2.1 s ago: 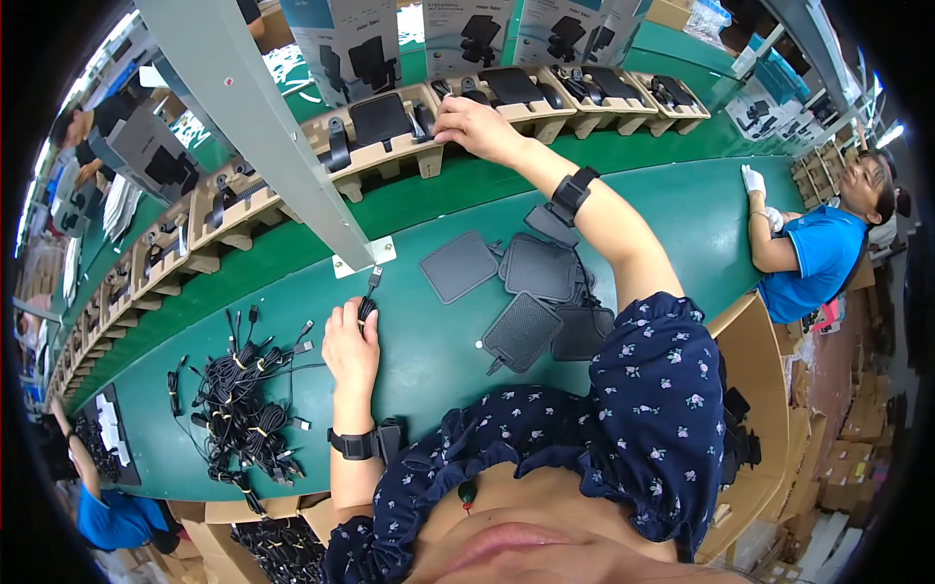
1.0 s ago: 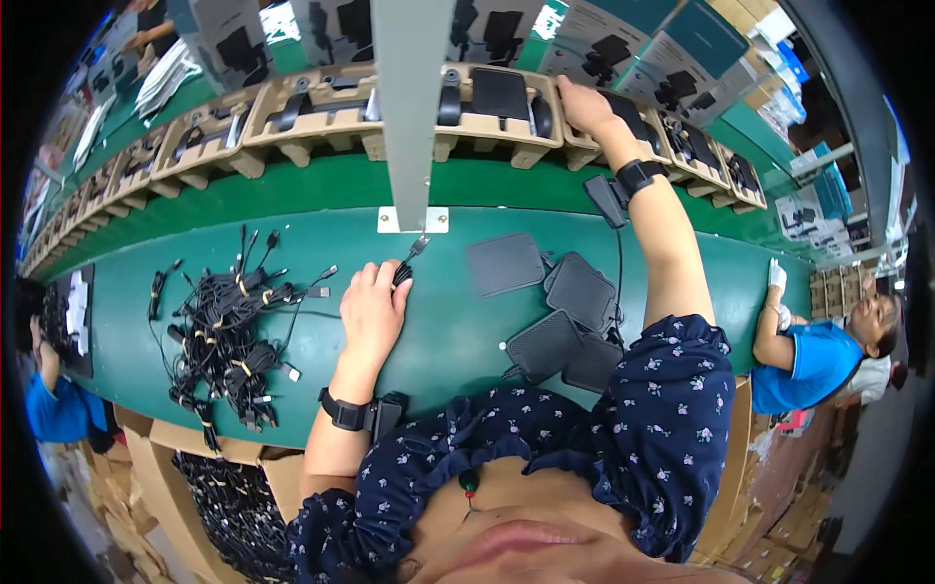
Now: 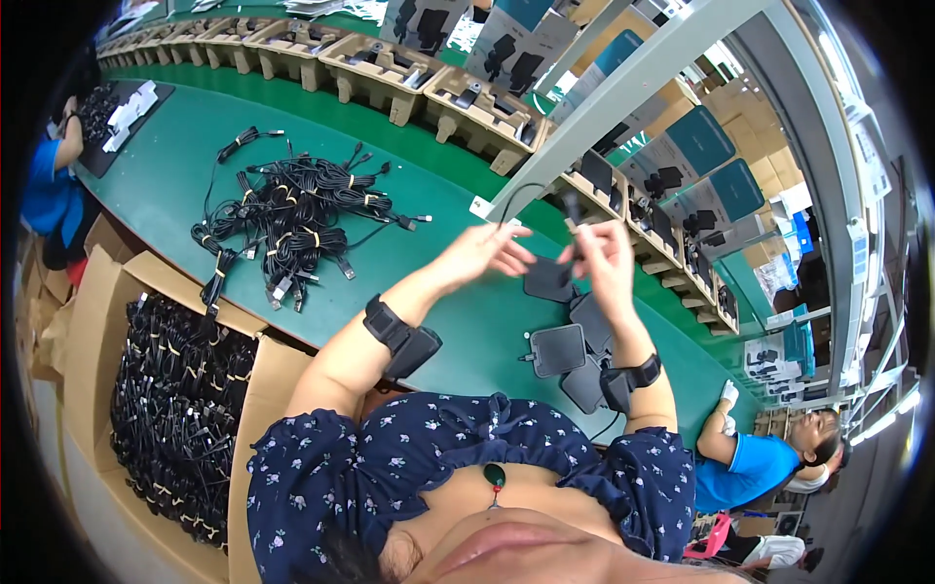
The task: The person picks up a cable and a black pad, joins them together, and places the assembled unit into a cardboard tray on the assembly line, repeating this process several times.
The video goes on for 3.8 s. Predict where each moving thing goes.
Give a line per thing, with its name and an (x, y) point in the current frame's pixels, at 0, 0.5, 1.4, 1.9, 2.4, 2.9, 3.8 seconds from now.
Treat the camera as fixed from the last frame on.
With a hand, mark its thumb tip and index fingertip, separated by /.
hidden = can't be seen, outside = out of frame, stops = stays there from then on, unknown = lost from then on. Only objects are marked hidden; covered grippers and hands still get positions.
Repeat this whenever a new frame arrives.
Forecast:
bundled black USB cable: (573, 222) hidden hidden hidden hidden (618, 175) (618, 175)
bundled black USB cable: hidden hidden hidden hidden (351, 198) (471, 261) (462, 268)
black square pad: (549, 280) (549, 280) (549, 280) (549, 280) (549, 280) (547, 282) (566, 144)
left hand: (517, 236)/(527, 240) (521, 267)/(521, 289) (417, 218)/(418, 207) (391, 182)/(398, 164) (364, 192)/(355, 180) (473, 271)/(472, 256) (455, 285)/(460, 263)
right hand: (579, 233)/(581, 234) (517, 295)/(503, 256) (534, 150)/(534, 145) (572, 156)/(580, 151) (577, 159)/(583, 149) (547, 294)/(554, 263) (550, 144)/(566, 146)

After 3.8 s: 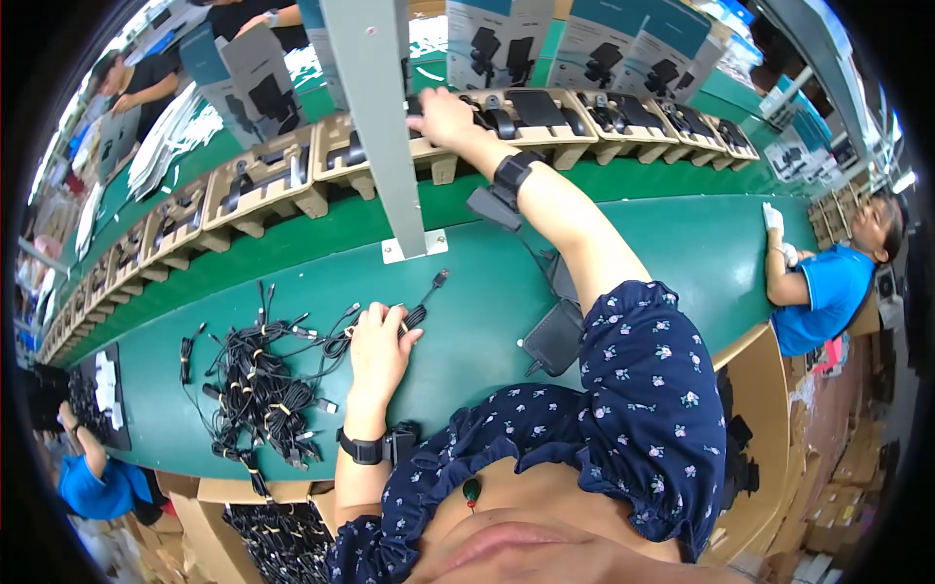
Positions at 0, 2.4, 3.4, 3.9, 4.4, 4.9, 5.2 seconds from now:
bundled black USB cable: (412, 318) (411, 330) hidden hidden hidden (396, 162) (396, 162)
bundled black USB cable: (337, 343) (337, 343) (337, 343) (337, 343) (348, 322) (362, 329) (428, 315)
black square pad: (418, 107) (452, 123) stops
black square pad: (559, 280) (559, 280) (559, 280) (559, 280) (559, 280) (559, 280) (532, 272)
left hand: (418, 337)/(405, 317) (419, 302)/(423, 297) (383, 305)/(374, 295) (379, 306)/(369, 295) (346, 318)/(321, 306) (365, 340)/(349, 328) (427, 323)/(410, 315)
right hand: (407, 117)/(424, 104) (460, 283)/(438, 260) (352, 106)/(363, 96) (382, 108)/(388, 100) (397, 110)/(399, 98) (540, 204)/(540, 170) (549, 283)/(547, 236)

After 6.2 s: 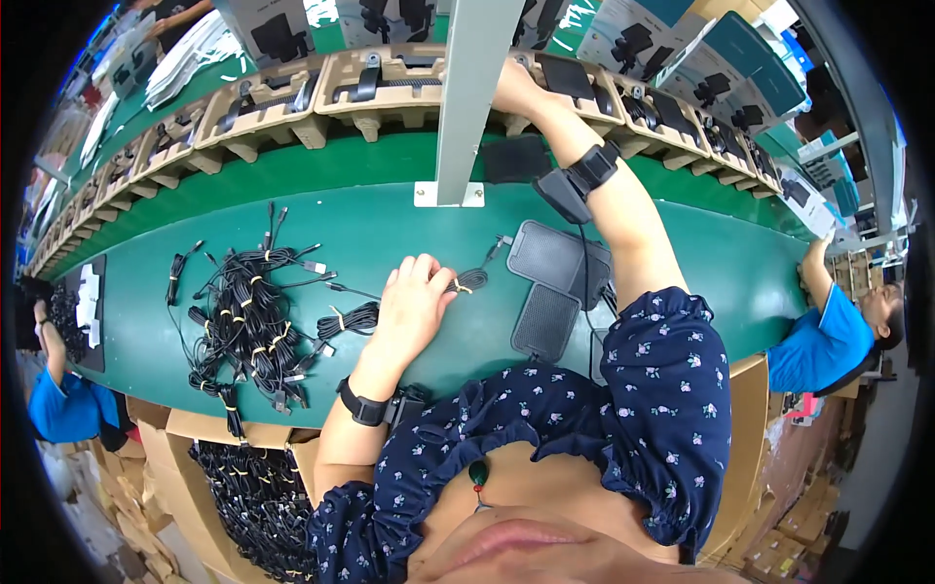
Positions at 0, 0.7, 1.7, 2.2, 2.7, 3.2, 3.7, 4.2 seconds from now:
bundled black USB cable: (463, 282) (461, 279) (431, 267) (435, 264) (440, 261) (432, 261) (415, 279) (432, 235)
black square pad: (514, 158) (516, 155) (509, 167) (472, 252) (568, 66) (492, 59) hidden hidden
left hand: (453, 297)/(453, 277) (453, 290)/(452, 272) (451, 266)/(450, 245) (456, 260)/(469, 254) (444, 264)/(455, 248) (438, 274)/(441, 252) (437, 265)/(423, 248) (425, 250)/(456, 229)
right hand: (456, 76)/(460, 70) (526, 188)/(527, 140) (532, 188)/(528, 170) (490, 252)/(494, 194) (580, 66)/(593, 87) (491, 46)/(506, 39) (444, 272)/(424, 240) (452, 245)/(463, 225)

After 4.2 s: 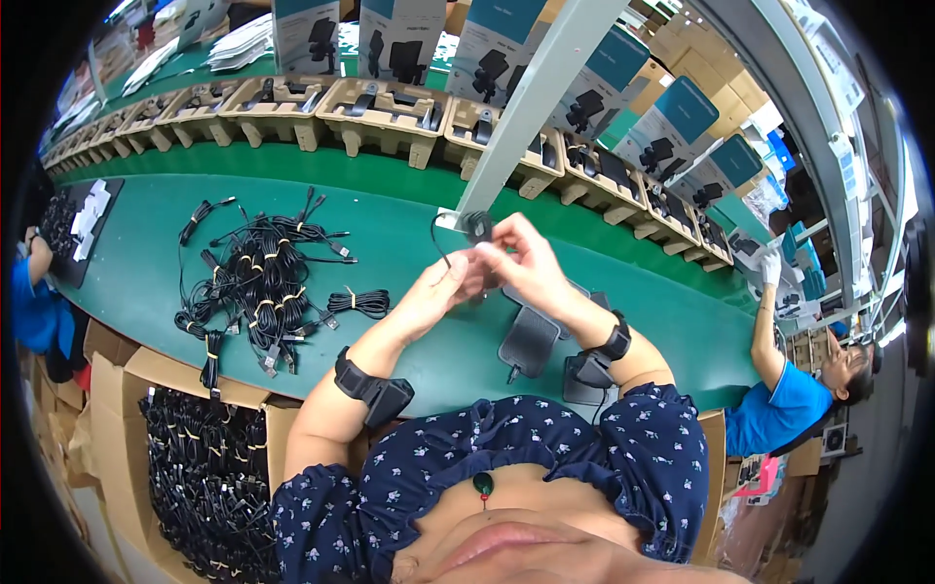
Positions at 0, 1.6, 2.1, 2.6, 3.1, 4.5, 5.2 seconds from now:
bundled black USB cable: (478, 231) hidden hidden hidden (504, 123) (530, 119) (530, 119)
black square pad: (542, 280) (542, 280) (542, 280) (542, 280) (542, 280) (449, 247) (558, 129)
left hand: (459, 252)/(481, 249) (417, 280)/(420, 268) (432, 273)/(433, 262) (420, 273)/(422, 261) (420, 274)/(422, 261) (439, 269)/(440, 268) (437, 282)/(441, 271)
right hand: (484, 250)/(493, 239) (432, 138)/(432, 131) (465, 119)/(476, 109) (466, 126)/(470, 123) (466, 157)/(479, 142) (479, 245)/(482, 229) (575, 136)/(577, 137)

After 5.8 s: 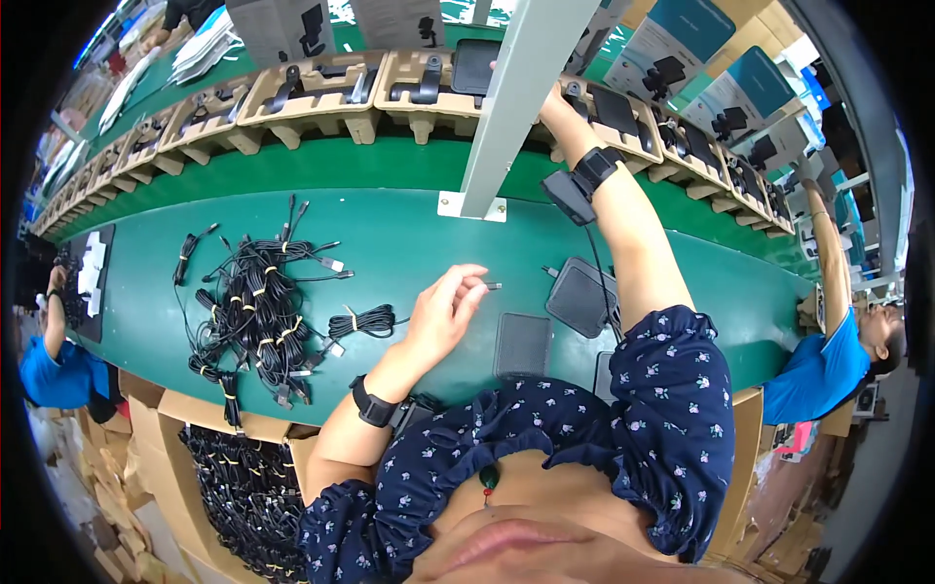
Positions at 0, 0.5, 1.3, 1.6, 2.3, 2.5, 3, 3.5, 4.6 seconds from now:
bundled black USB cable: (361, 323) (361, 323) (366, 311) (348, 223) outside (439, 24) (477, 257) hidden hidden
black square pad: (478, 67) (559, 103) stops
left hand: (485, 291)/(485, 272) (479, 275)/(481, 261) (543, 349)/(548, 325) (574, 374)/(586, 365) (545, 230)/(589, 204) (364, 154)/(430, 128) (490, 268)/(493, 235) (445, 275)/(450, 256) (439, 284)/(445, 272)
right hand: (496, 72)/(504, 63) (522, 152)/(527, 150) (386, 309)/(379, 291) (347, 235)/(353, 218) outside (445, 38)/(420, 78) (515, 270)/(484, 234) (578, 69)/(584, 59) (472, 96)/(477, 85)

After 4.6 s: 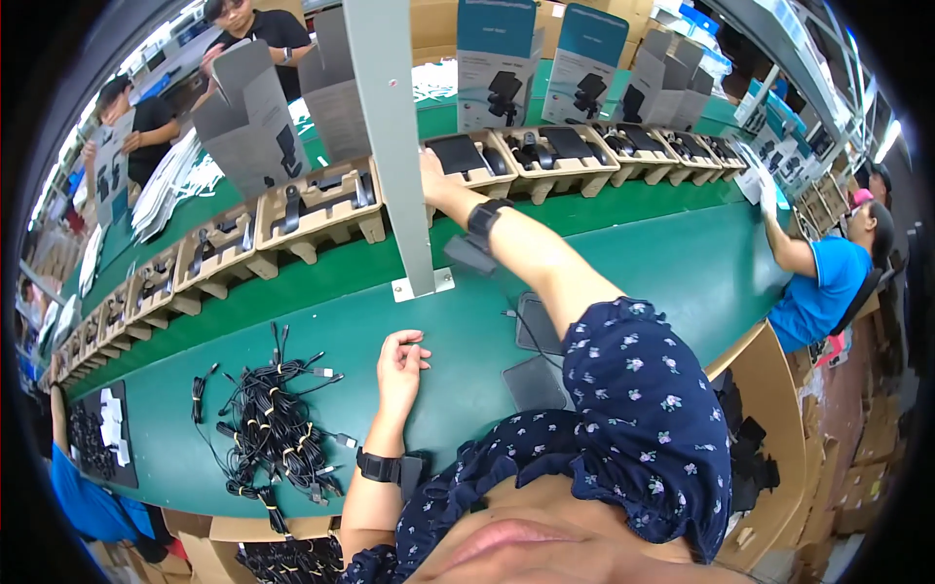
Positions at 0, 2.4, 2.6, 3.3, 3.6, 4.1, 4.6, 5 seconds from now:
black square pad: (535, 385) (535, 385) (535, 385) (535, 385) (535, 385) (535, 385) (535, 385) (531, 310)
black square pad: (539, 323) (539, 323) (539, 323) (522, 285) (518, 274) (519, 270) (523, 261) (536, 255)
left hand: (419, 345)/(421, 334) (381, 356)/(389, 356) (376, 357)/(384, 358) (422, 301)/(419, 289) (500, 285)/(493, 261) (575, 401)/(602, 379) (543, 332)/(552, 310) (478, 303)/(481, 287)
right hand: (390, 173)/(392, 159) (506, 63)/(501, 46) (500, 73)/(493, 51) (512, 328)/(501, 283) (504, 306)/(504, 273) (517, 299)/(507, 261) (514, 283)/(530, 236) (525, 260)/(546, 232)

